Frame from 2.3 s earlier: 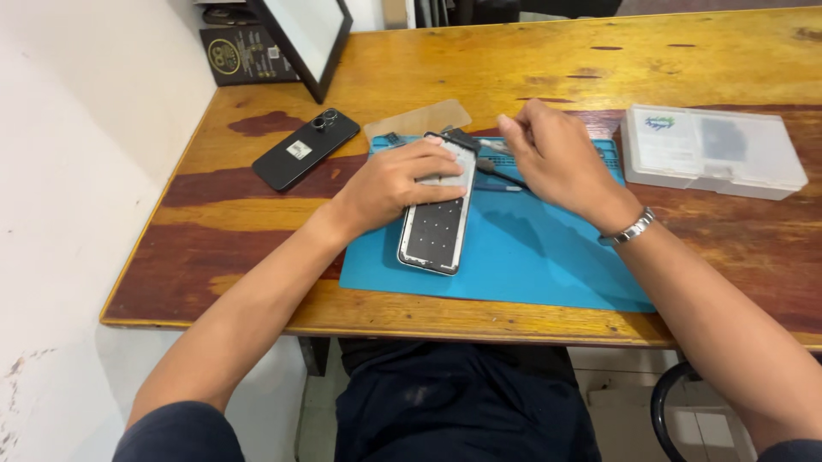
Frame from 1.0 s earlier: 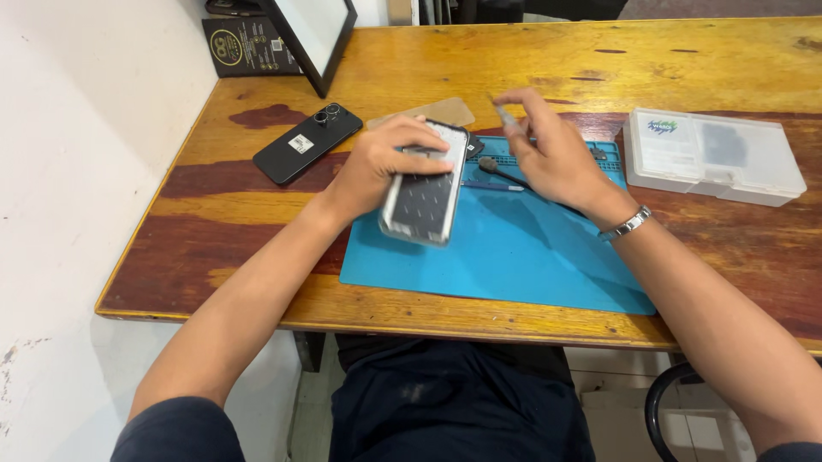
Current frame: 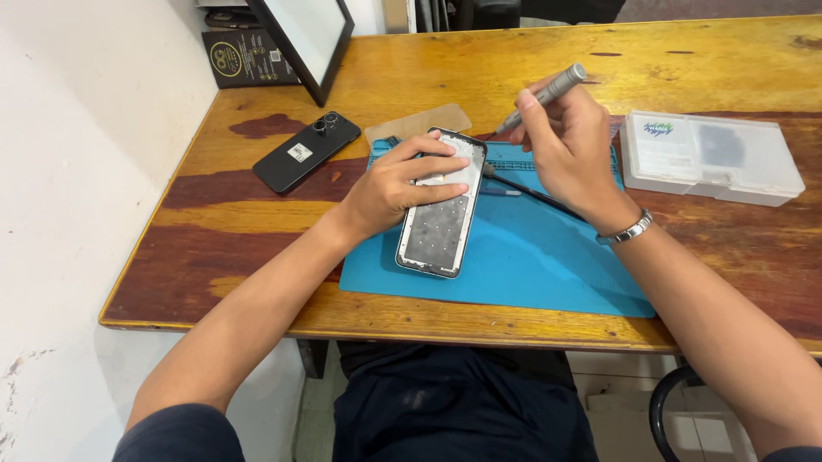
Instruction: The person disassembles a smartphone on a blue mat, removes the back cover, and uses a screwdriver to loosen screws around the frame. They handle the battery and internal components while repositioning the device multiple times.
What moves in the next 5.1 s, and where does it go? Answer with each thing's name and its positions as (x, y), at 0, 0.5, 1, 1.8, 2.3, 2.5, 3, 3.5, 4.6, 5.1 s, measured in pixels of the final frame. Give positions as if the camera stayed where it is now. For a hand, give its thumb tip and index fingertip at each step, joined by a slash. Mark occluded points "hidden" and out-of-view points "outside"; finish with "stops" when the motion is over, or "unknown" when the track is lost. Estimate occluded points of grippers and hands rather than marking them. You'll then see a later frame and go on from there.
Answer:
opened smartphone chassis: (441, 204) (440, 204) (429, 201) (382, 120) (390, 127) (387, 126) (384, 123) (392, 126) (409, 137) (408, 137)
silver precision screwdriver: (536, 103) (528, 109) (499, 145) (475, 145) (478, 165) (477, 177) (472, 179) (478, 133) (474, 158) (476, 158)
left hand: (444, 202)/(466, 191) (444, 201)/(466, 190) (434, 196)/(447, 185) (418, 139)/(413, 127) (427, 144)/(423, 132) (426, 144)/(421, 133) (422, 144)/(418, 132) (419, 149)/(413, 130) (424, 164)/(425, 142) (425, 166)/(425, 141)
right hand: (524, 96)/(524, 102) (512, 109)/(516, 112) (485, 159)/(480, 147) (481, 160)/(476, 145) (483, 176)/(467, 142) (481, 182)/(462, 144) (478, 185)/(462, 151) (468, 151)/(472, 131) (458, 161)/(472, 129) (461, 158)/(473, 127)

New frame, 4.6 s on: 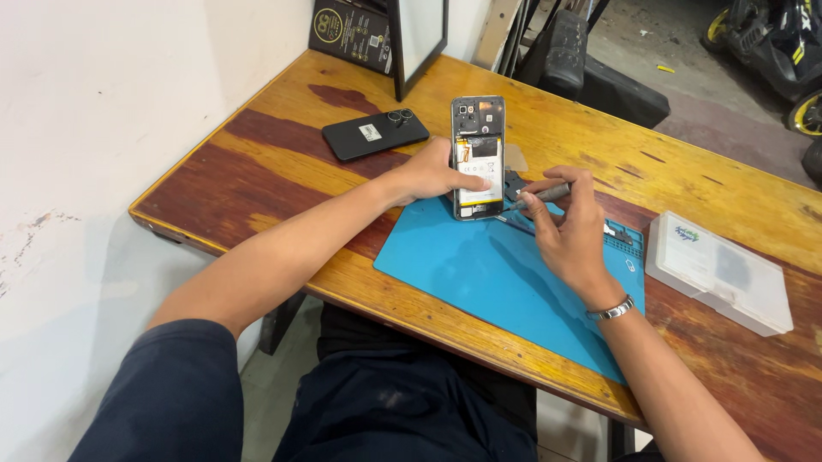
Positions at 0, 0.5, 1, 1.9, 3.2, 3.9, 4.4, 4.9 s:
silver precision screwdriver: (541, 196) (542, 197) (543, 196) (542, 195) (547, 216) stops
right hand: (525, 194)/(550, 172) (528, 193)/(550, 170) (529, 192)/(548, 163) (530, 192)/(548, 159) (531, 204)/(542, 207) (533, 205)/(537, 192) (526, 208)/(533, 196) (529, 207)/(546, 210)

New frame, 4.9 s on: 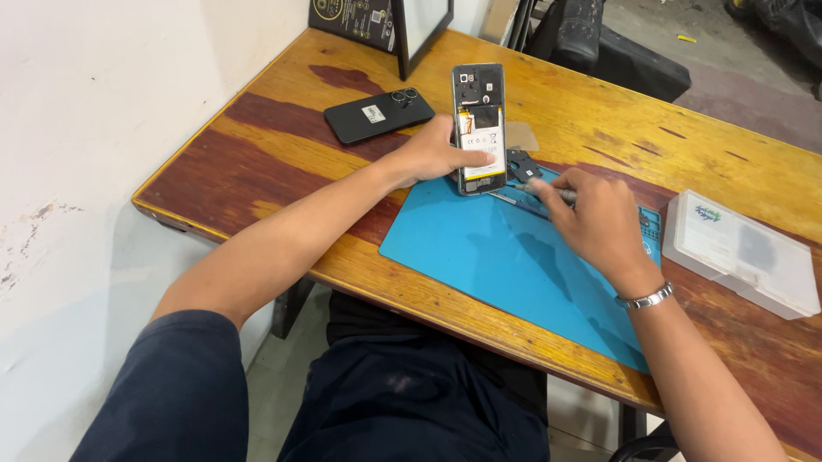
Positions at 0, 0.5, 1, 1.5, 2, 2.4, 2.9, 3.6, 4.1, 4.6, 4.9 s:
opened smartphone chassis: (479, 130) (479, 129) (478, 129) (474, 126) (466, 107) (466, 112) (470, 115) (477, 125) (477, 127) (480, 126) (489, 133)
silver precision screwdriver: (554, 193) (549, 187) (550, 188) (549, 187) (519, 198) (525, 193) (525, 194) (503, 213) (500, 214) (499, 213) (490, 217)
left hand: (491, 161)/(490, 146) (490, 161)/(490, 146) (491, 161)/(490, 146) (485, 155)/(482, 144) (470, 140)/(468, 124) (466, 145)/(465, 128) (472, 149)/(467, 134) (479, 155)/(469, 143) (480, 158)/(472, 139) (480, 157)/(472, 138) (484, 164)/(471, 149)
right hand: (538, 189)/(556, 192) (537, 197)/(540, 162) (531, 190)/(545, 168) (547, 199)/(565, 196) (527, 213)/(539, 210) (533, 207)/(542, 199) (532, 206)/(540, 203) (514, 226)/(526, 220) (511, 225)/(523, 218) (508, 225)/(510, 207) (501, 234)/(501, 205)

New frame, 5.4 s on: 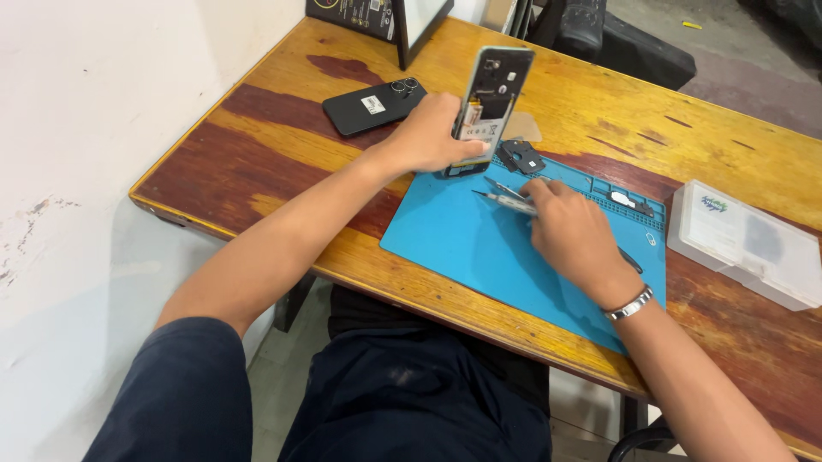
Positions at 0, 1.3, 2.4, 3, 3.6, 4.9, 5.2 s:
opened smartphone chassis: (488, 113) (475, 112) (476, 114) (509, 136) (504, 123) (443, 57) (450, 60)
silver precision screwdriver: (514, 204) (517, 194) (518, 196) (518, 196) (518, 196) (445, 193) (500, 176)
dark-handled scalpel: (511, 191) (514, 183) (516, 178) (515, 177) (517, 182) (435, 229) (485, 216)
left hand: (483, 147)/(478, 128) (481, 148)/(479, 127) (477, 149)/(476, 132) (492, 170)/(478, 148) (494, 163)/(469, 148) (452, 83)/(437, 85) (455, 90)/(435, 87)
right hand: (539, 216)/(527, 192) (534, 197)/(518, 180) (532, 188)/(516, 175) (542, 188)/(519, 176) (532, 190)/(520, 183) (458, 211)/(446, 191) (508, 203)/(505, 189)

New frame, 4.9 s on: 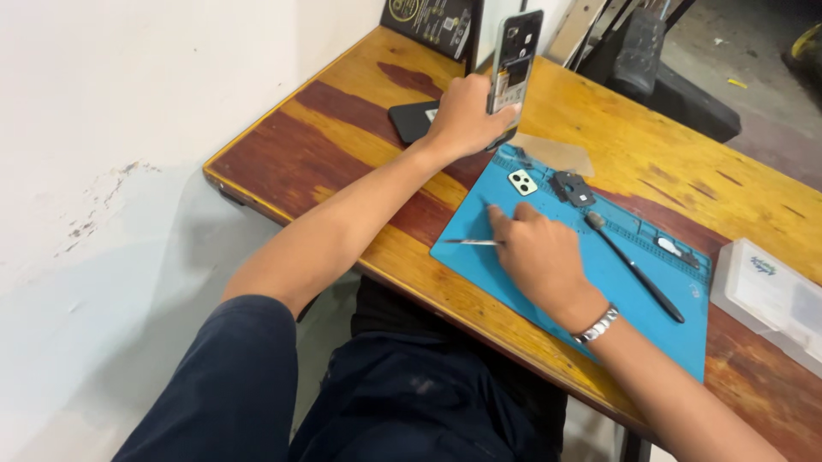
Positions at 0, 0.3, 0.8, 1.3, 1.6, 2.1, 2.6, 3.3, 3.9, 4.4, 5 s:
opened smartphone chassis: (511, 81) (517, 84) (520, 88) (524, 91) (527, 99) (529, 115) (533, 145) (534, 151) (539, 161) (537, 171) (540, 178)
silver precision screwdriver: (493, 210) (549, 202) (526, 205) (521, 216) (549, 210) (536, 210) (573, 222) (578, 257) stops
dark-handled scalpel: (492, 243) (544, 239) (523, 239) (526, 251) (543, 240) (532, 243) (564, 242) (565, 246) (567, 247) (576, 252) (591, 229)
left hand: (515, 107)/(499, 106) (517, 113)/(497, 108) (519, 117)/(502, 110) (520, 123)/(501, 118) (526, 130)/(510, 123) (526, 143)/(519, 132) (532, 172)/(529, 157) (532, 181)/(529, 167) (516, 209)/(537, 168) (506, 204)/(537, 162) (520, 202)/(565, 189)
right hand: (503, 230)/(493, 209) (552, 230)/(551, 216) (538, 233)/(532, 209) (533, 248)/(524, 224) (551, 226)/(555, 220) (539, 232)/(540, 219) (566, 236)/(576, 230) (553, 257)/(562, 246) (560, 255)/(562, 243) (558, 264)/(572, 258) (569, 228)/(592, 227)

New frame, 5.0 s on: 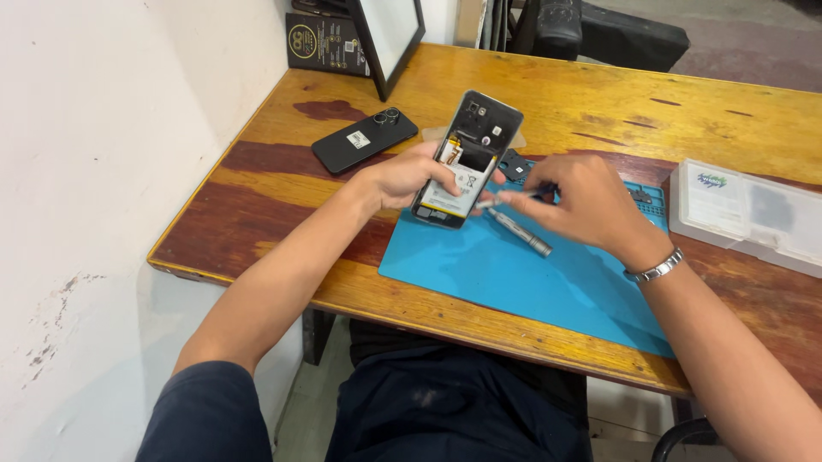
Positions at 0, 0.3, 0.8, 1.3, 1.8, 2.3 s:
opened smartphone chassis: (467, 160) (463, 200) (449, 157) (460, 171) stops
dark-handled scalpel: (527, 195) (565, 138) (534, 148) (532, 155) stops
left hand: (455, 190)/(496, 163) (465, 193)/(486, 180) (456, 109)/(454, 150) (476, 128)/(482, 163) stops
right hand: (504, 201)/(530, 192) (547, 143)/(563, 145) (538, 154)/(533, 138) (530, 156)/(522, 137) (535, 155)/(525, 134) (532, 161)/(522, 141)

